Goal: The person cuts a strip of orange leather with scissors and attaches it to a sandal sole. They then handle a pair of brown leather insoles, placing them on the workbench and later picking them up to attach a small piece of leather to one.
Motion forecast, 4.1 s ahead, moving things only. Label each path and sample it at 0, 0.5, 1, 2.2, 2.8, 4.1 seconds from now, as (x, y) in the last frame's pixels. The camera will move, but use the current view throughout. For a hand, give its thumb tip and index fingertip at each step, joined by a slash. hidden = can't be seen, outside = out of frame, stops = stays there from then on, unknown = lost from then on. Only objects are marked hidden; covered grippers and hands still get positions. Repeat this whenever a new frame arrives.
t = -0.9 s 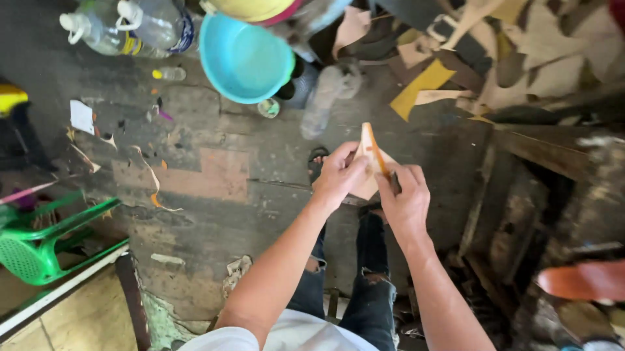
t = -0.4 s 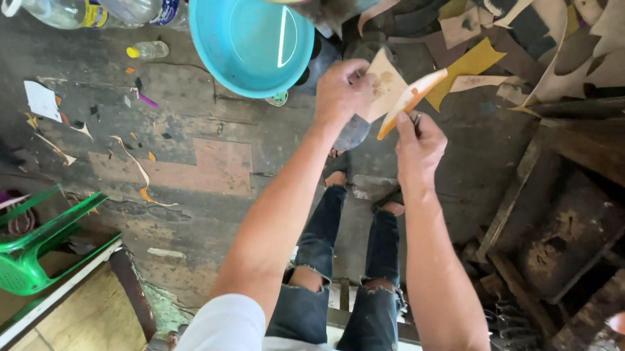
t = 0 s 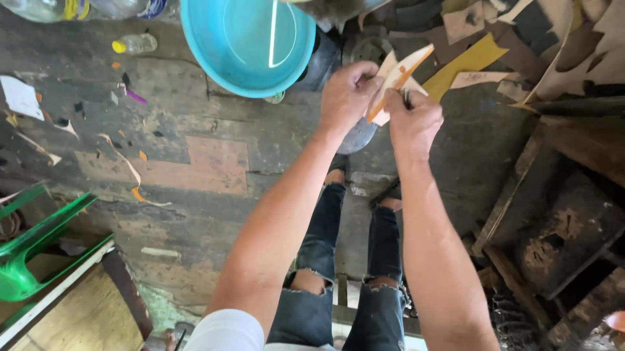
tan leather piece: (389, 78) (398, 98) (398, 98) (398, 98) (378, 93) (381, 77)
orange-edged leather piece: (400, 78) (395, 69) (395, 69) (395, 69) (401, 74) (410, 63)
reddish-brown leather insole: (617, 320) (617, 320) (617, 320) (488, 240) (334, 199) (353, 127)
left hand: (382, 76)/(382, 77) (375, 93)/(375, 80) outside (499, 252)/(492, 224) (325, 199)/(323, 188) (345, 126)/(336, 108)
right hand: (393, 91)/(406, 118) (466, 195)/(457, 203) outside (562, 279)/(556, 300) (397, 73)/(425, 92) (383, 118)/(391, 115)

